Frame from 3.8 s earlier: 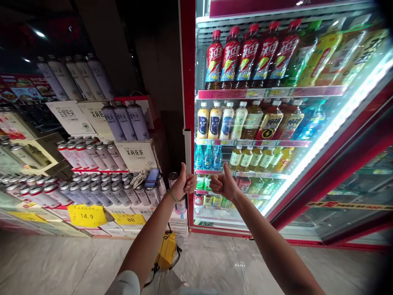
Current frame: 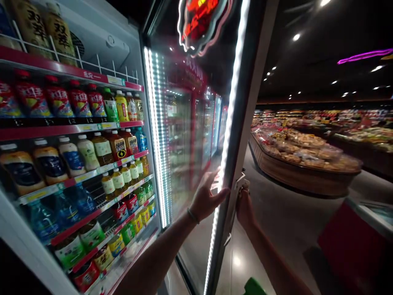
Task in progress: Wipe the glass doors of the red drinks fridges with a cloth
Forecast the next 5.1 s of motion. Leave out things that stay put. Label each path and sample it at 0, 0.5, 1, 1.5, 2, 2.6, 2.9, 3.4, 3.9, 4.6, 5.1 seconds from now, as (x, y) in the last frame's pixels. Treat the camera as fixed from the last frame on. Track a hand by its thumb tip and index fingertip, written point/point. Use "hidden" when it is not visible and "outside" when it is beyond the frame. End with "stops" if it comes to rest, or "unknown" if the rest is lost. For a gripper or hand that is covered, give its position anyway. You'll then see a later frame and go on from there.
white cloth: (244, 188) (238, 124) (233, 75) (171, 81) (159, 74) (149, 70) (150, 68) (153, 70) (157, 68) (169, 64) (180, 62)
glass fridge door with lit logo: (193, 139) (209, 144) (215, 130) (222, 120) (226, 115) (225, 115) (225, 117) (228, 116) (225, 117) (225, 120) (222, 120)
left hand: (230, 189)/(220, 168) (188, 137)/(186, 127) (185, 117)/(182, 106) (182, 117)/(181, 106) (172, 106)/(167, 94) (169, 107)/(164, 94) (169, 107)/(164, 94) (169, 108)/(165, 94) (170, 107)/(165, 94) (173, 101)/(168, 92) (182, 98)/(178, 88)

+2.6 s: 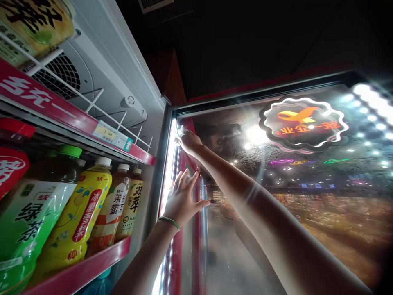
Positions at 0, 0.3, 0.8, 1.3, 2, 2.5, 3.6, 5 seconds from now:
white cloth: (182, 134) (185, 131) (189, 134) (199, 132) (222, 128) (242, 126) (257, 127) (287, 123)
glass fridge door with lit logo: (267, 209) (267, 213) (272, 214) (265, 213) (281, 218) (291, 219) (287, 226) (284, 230)
left hand: (206, 200)/(197, 173) (206, 201)/(196, 173) (205, 201)/(196, 174) (206, 200)/(196, 173) (216, 187)/(204, 169) (242, 183)/(232, 164) (247, 185)/(238, 166) (249, 185)/(239, 166)
right hand: (182, 135)/(178, 135) (183, 132)/(180, 137) (190, 137)/(184, 133) (201, 136)/(194, 131) (221, 136)/(213, 130) (243, 133)/(231, 127) (258, 133)/(245, 127) (285, 130)/(267, 124)

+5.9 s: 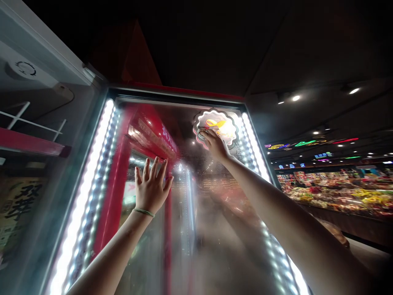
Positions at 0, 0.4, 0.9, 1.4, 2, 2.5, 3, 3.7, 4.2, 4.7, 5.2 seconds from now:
white cloth: (204, 134) (210, 136) (220, 131) (233, 134) (236, 137) (239, 137) (241, 143) (242, 144) (236, 142) (229, 139) (227, 137)
glass fridge door with lit logo: (181, 209) (186, 205) (193, 205) (192, 203) (192, 201) (191, 200) (190, 200) hidden hidden (189, 202) (189, 203)
left hand: (170, 177)/(166, 161) (173, 173)/(168, 159) (203, 170)/(199, 155) stops
right hand: (207, 137)/(198, 130) (210, 136)/(202, 130) (223, 135)/(213, 128) (231, 137)/(224, 133) (239, 138)/(229, 135) (241, 142)/(232, 137) (241, 147)/(231, 141) (244, 149)/(235, 144) (238, 146)/(229, 141) (233, 144)/(223, 141) (228, 143)/(218, 139)

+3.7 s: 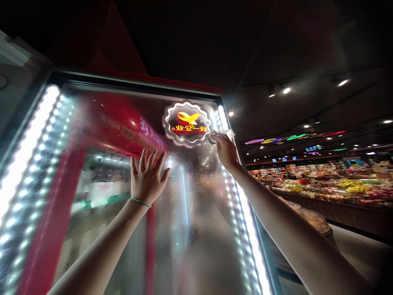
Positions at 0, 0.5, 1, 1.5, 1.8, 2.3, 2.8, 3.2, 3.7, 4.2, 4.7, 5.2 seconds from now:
white cloth: (217, 137) (212, 135) (202, 132) (200, 130) (194, 129) (178, 131) (181, 127) (170, 127) (164, 127) (155, 128) (144, 125) (139, 122)
glass fridge door with lit logo: hidden hidden (148, 205) (148, 206) (147, 210) (148, 208) (148, 212) (145, 215) (145, 214) (148, 213) (148, 211) (153, 209)
right hand: (219, 143)/(210, 137) (213, 139)/(204, 134) (207, 137)/(196, 134) (201, 136)/(191, 132) (195, 136)/(185, 133) (183, 135)/(170, 131) (180, 135)/(169, 128) (175, 136)/(162, 130) (168, 135)/(156, 130) (157, 135)/(145, 130) (151, 132)/(138, 129) (141, 132)/(129, 127)

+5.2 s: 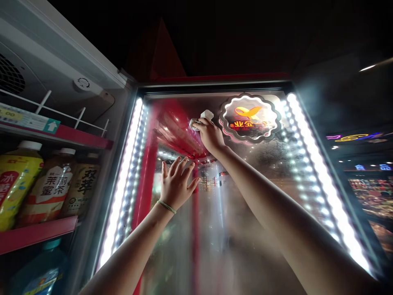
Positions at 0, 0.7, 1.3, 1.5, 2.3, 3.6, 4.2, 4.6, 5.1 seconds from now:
white cloth: (200, 120) (189, 123) (180, 122) (172, 125) (162, 122) (145, 133) (154, 134) (163, 132) (167, 131)
glass fridge door with lit logo: (221, 203) (223, 202) (216, 200) (213, 202) (206, 203) (206, 206) (210, 208) stops
left hand: (196, 177)/(195, 165) (182, 180)/(180, 167) (170, 180)/(169, 167) (163, 186)/(163, 172) (159, 187)/(157, 173) stops
right hand: (202, 130)/(191, 126) (190, 130)/(179, 127) (179, 130)/(170, 128) (174, 132)/(165, 130) (161, 129)/(156, 126) (144, 141)/(136, 140) (155, 141)/(147, 139) (165, 139)/(156, 136) (168, 140)/(160, 138)

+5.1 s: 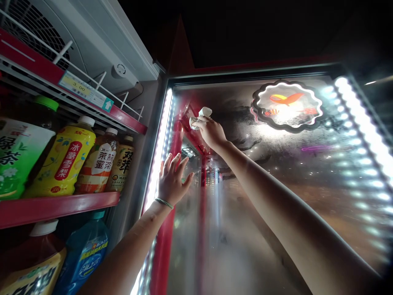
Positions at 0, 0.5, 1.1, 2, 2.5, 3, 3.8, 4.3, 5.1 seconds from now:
white cloth: (200, 118) (203, 120) (209, 120) (234, 116) (244, 116) (252, 116) (263, 116) (274, 114) (306, 115)
glass fridge door with lit logo: (255, 197) (255, 197) (254, 197) (271, 191) (269, 189) (267, 193) (261, 192) (254, 190) (254, 190)
left hand: (191, 173)/(188, 159) (191, 173)/(188, 159) (191, 173)/(188, 159) (242, 163)/(239, 151) (251, 160)/(251, 148) (251, 162)/(252, 149) stops
right hand: (201, 127)/(191, 125) (205, 128)/(193, 126) (213, 128)/(202, 126) (235, 126)/(222, 126) (246, 125)/(232, 125) (255, 124)/(239, 125) (267, 123)/(251, 122) (278, 121)/(262, 120) (304, 121)/(287, 122)

